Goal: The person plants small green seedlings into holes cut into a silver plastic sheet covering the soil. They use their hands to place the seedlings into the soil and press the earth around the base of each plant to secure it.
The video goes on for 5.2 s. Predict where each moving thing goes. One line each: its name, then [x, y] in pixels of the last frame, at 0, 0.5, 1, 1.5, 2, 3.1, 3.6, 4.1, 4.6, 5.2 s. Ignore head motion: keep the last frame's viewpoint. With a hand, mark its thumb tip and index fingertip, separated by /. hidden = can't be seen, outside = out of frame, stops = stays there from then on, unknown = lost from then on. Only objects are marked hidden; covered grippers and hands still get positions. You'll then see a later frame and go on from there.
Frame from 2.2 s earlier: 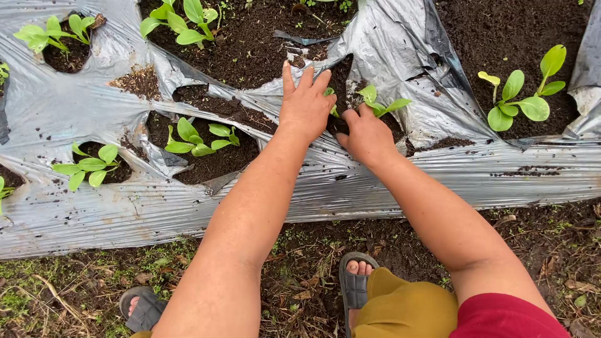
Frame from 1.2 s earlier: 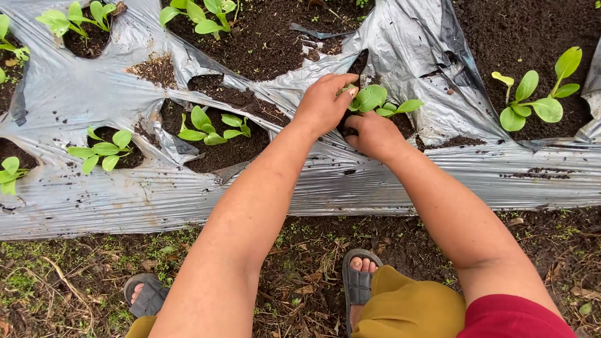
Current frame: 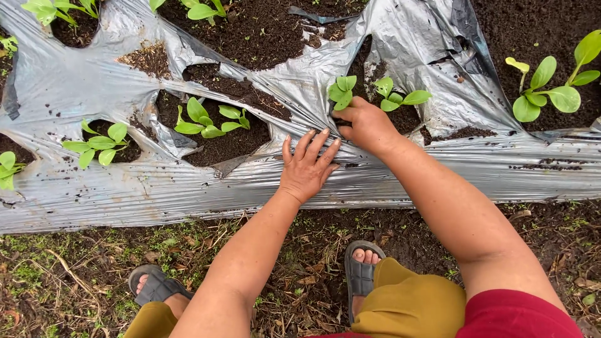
small green seedling: [342, 92] [352, 78] [352, 78] [352, 78] [352, 78] [404, 93] [419, 84] [400, 98] [402, 84] [399, 92]
small green seedling: [396, 97] [396, 97] [396, 97] [396, 97] [396, 97] [404, 88] [419, 83] [412, 96] [409, 94] [398, 94]
left hand: [337, 165]/[339, 141] [337, 166]/[339, 143] [336, 166]/[340, 143] [336, 166]/[339, 144] [336, 165]/[340, 143] [359, 99]/[375, 92] [381, 86]/[384, 87] [365, 98]/[370, 100] [396, 82]/[393, 74] [387, 105]/[401, 78]
right hand: [339, 129]/[332, 116] [365, 122]/[359, 109] [380, 130]/[376, 116] [372, 118]/[372, 105] [355, 123]/[366, 113] [406, 122]/[408, 106] [356, 124]/[379, 97] [365, 139]/[363, 126] [356, 133]/[357, 107] [405, 106]/[403, 96]

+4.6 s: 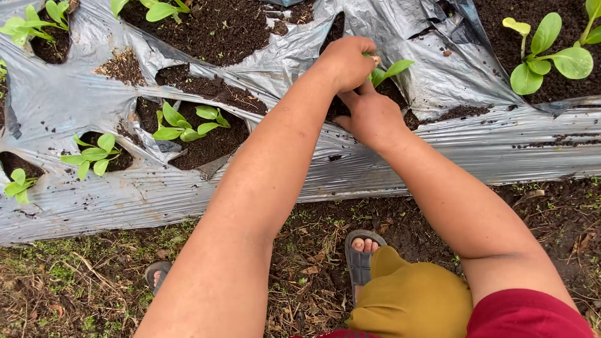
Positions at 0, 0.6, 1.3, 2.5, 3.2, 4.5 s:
small green seedling: [372, 64] [369, 73] [345, 103] [341, 104] stops
small green seedling: [390, 71] [377, 72] [378, 112] [373, 106] [363, 74] [363, 74]
left hand: [376, 59]/[375, 49] [368, 86]/[382, 54] [351, 130]/[359, 121] [352, 127]/[359, 120] [286, 140]/[286, 124] [177, 158]/[185, 149]
right hand: [337, 120]/[336, 91] [383, 86]/[381, 75] [384, 90]/[386, 82] [389, 101]/[375, 91] [341, 117]/[339, 108] [199, 123]/[205, 123]

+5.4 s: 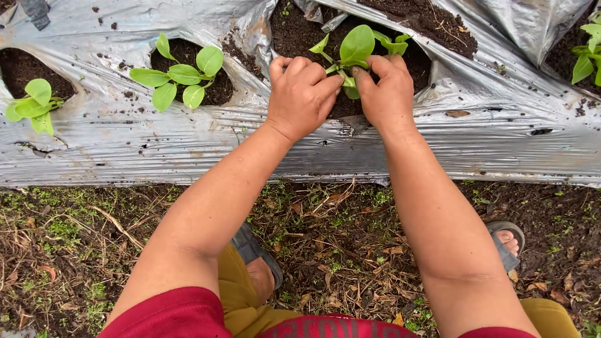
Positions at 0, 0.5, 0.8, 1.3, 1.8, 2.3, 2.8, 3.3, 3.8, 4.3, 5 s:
broad-leaved green seedling: [346, 58] [345, 57] [353, 50] [353, 55] [350, 54] [343, 33] [346, 30] [317, 61] stops
small green seedling: [394, 43] [394, 43] [394, 43] [394, 43] [394, 43] [394, 43] [394, 43] [385, 50] [375, 66] [384, 77] [383, 54]
left hand: [337, 85]/[339, 81] [335, 88]/[337, 87] [338, 87]/[343, 80] [337, 74]/[327, 71] [343, 85]/[339, 72] [330, 43]/[327, 52] [334, 38]/[330, 49] [368, 39]/[373, 41] [363, 94]/[362, 98] [365, 111]/[387, 101] [369, 80]/[390, 57]
right hand: [356, 70]/[358, 63] [341, 67]/[351, 62] [352, 56]/[357, 58] [356, 59]/[356, 60] [364, 96]/[364, 67] [363, 85]/[366, 69] [357, 92]/[356, 78] [357, 115]/[350, 100] [399, 97]/[394, 81] [410, 73]/[401, 58] [382, 109]/[390, 83]

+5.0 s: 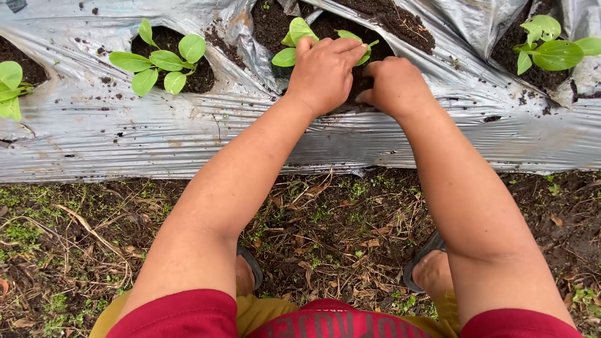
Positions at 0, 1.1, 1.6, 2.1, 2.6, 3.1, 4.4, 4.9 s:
broad-leaved green seedling: [296, 43] [296, 43] [296, 43] [296, 43] [296, 43] [296, 43] [325, 42] [343, 4]
left hand: [347, 69]/[365, 49] [358, 89]/[367, 65] [356, 83]/[366, 50] [348, 83]/[359, 52] [355, 81]/[363, 53] [357, 85]/[367, 55] [312, 69]/[327, 40] [350, 76]/[345, 81]
right hand: [359, 100]/[365, 77] [367, 80]/[377, 83] [363, 81]/[372, 73] [362, 80]/[370, 77] [362, 77]/[374, 75] [362, 84]/[375, 83] [337, 103]/[339, 91] [380, 82]/[384, 72]

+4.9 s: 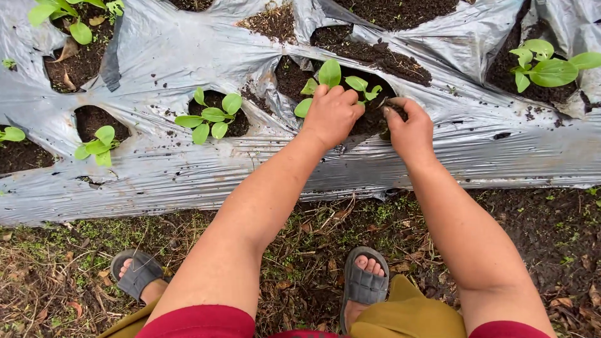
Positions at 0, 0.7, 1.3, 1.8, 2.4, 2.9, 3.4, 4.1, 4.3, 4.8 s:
broad-leaved green seedling: [321, 84] [321, 84] [321, 84] [321, 84] [321, 84] [321, 84] [321, 84] [320, 89] [321, 92] [333, 85]
small green seedling: [363, 89] [361, 101] [357, 105] [360, 100] [364, 85] [363, 73] [363, 71] [351, 69] stops
left hand: [357, 110]/[353, 114] [353, 124]/[353, 125] [350, 125]/[353, 125] [351, 125]/[354, 125] [365, 108]/[377, 98] [362, 80]/[362, 78] [359, 78]/[361, 78] [334, 149]/[329, 121] [335, 147]/[329, 120] [323, 112]/[335, 102]
right hand: [386, 112]/[388, 103] [375, 106]/[374, 96] [368, 106]/[369, 93] [374, 106]/[376, 92] [381, 96]/[376, 91] [360, 121]/[369, 100] [368, 109]/[370, 101] [344, 113]/[330, 95] [341, 116]/[344, 106] [356, 112]/[365, 94]

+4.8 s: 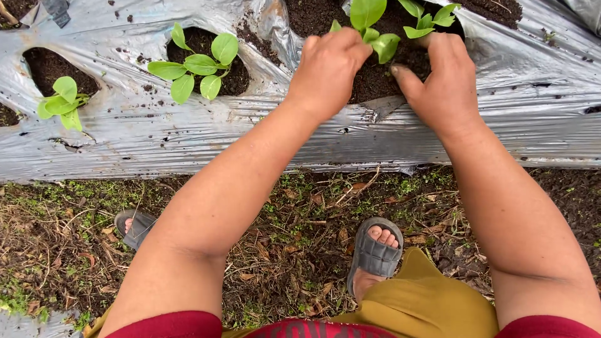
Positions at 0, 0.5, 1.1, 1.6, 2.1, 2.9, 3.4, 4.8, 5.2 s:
broad-leaved green seedling: [370, 26] [371, 26] [354, 45] [361, 45] [359, 43] stops
five-leaved green seedling: [199, 65] [199, 65] [199, 65] [199, 65] [199, 65] [199, 65] [199, 65] [194, 50] [209, 48]
left hand: [352, 67]/[370, 53] [358, 37]/[383, 7] [348, 108]/[358, 84] [349, 103]/[362, 79] unknown
right hand: [399, 69]/[416, 43] [388, 64]/[387, 43] [369, 37]/[370, 21] [380, 28]/[374, 17] [374, 81]/[391, 31] [391, 84]/[410, 44] [376, 84]/[390, 48] [275, 101]/[266, 90] [253, 77]/[250, 74]

